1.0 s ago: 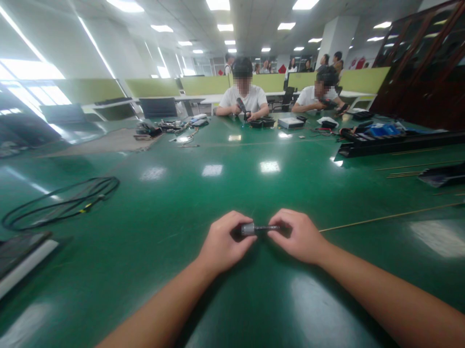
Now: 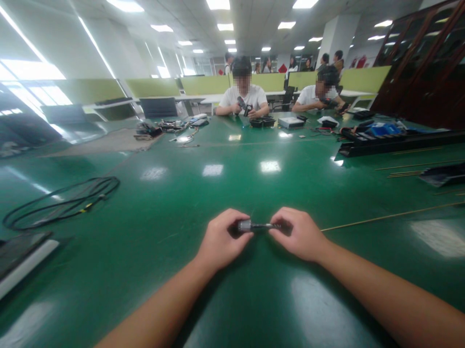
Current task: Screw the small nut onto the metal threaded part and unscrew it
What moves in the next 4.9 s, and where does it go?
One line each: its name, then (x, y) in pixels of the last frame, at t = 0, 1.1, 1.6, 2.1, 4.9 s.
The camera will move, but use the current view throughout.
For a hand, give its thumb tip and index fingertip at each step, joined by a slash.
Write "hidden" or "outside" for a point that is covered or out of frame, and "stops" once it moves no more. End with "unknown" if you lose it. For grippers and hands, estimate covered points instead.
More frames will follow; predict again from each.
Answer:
right hand: (274, 231)/(273, 229) (273, 232)/(273, 229) (272, 234)/(271, 232) (272, 237)/(271, 234) (268, 249)/(266, 240)

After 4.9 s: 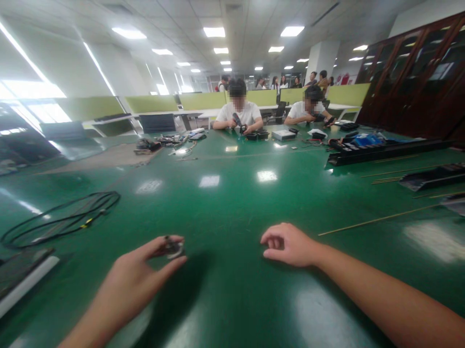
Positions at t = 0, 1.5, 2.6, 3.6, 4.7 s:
right hand: (265, 256)/(263, 247) (271, 245)/(264, 232) (269, 244)/(264, 238) (269, 243)/(268, 242) (270, 242)/(268, 241)

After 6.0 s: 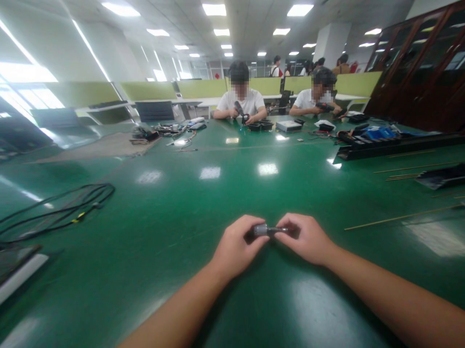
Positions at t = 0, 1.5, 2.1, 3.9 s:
metal threaded part: (264, 230) (261, 226) (242, 209) hidden
left hand: (266, 238)/(265, 226) (262, 233)/(262, 221) (247, 211)/(244, 206) (271, 262)/(286, 238)
right hand: (278, 235)/(278, 234) (282, 228)/(282, 229) (294, 202)/(291, 213) (275, 247)/(278, 248)

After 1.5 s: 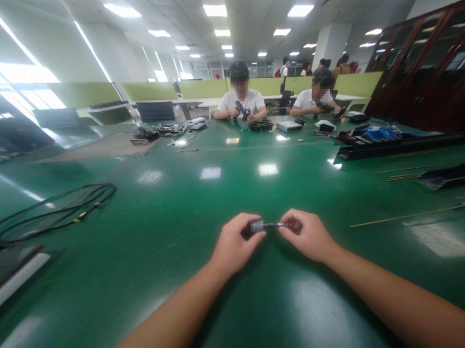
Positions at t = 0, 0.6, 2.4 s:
metal threaded part: (261, 226) (243, 209) hidden
left hand: (263, 233)/(262, 221) (247, 211)/(244, 207) (271, 262)/(286, 238)
right hand: (282, 228)/(282, 229) (294, 203)/(291, 214) (275, 247)/(278, 248)

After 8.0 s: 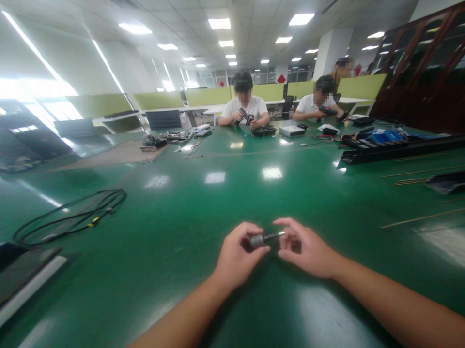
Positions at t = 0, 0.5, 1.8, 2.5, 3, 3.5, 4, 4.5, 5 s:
metal threaded part: (261, 240) (267, 246) (269, 247) (269, 248) (269, 247) (268, 247) (267, 245) stops
left hand: (268, 249)/(262, 238) (270, 251)/(269, 244) (272, 255)/(272, 244) (271, 257)/(271, 244) (271, 256)/(271, 243) (270, 254)/(271, 242) (269, 254)/(269, 242) stops
right hand: (281, 255)/(274, 228) (280, 255)/(275, 240) (278, 252)/(277, 251) (279, 252)/(278, 251) (280, 251)/(279, 250) (280, 253)/(280, 250) (280, 250)/(281, 249) stops

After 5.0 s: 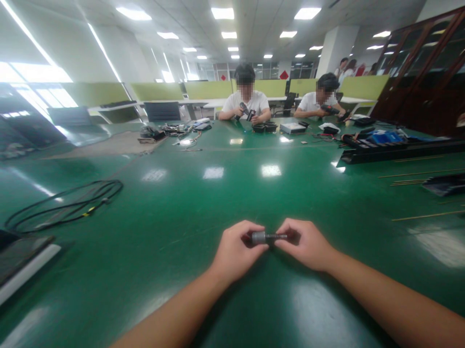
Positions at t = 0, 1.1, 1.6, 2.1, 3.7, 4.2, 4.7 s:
metal threaded part: (262, 238) (260, 235) (260, 235) (260, 234) (168, 238) hidden hidden
left hand: (265, 245)/(265, 233) (263, 243)/(263, 231) (263, 243)/(263, 231) (262, 243)/(262, 230) (180, 243)/(177, 234) unknown
right hand: (278, 243)/(280, 242) (280, 240)/(281, 239) (281, 240)/(282, 240) (282, 238)/(282, 238) (279, 233)/(283, 233) (278, 237)/(281, 235) (275, 242)/(276, 239)

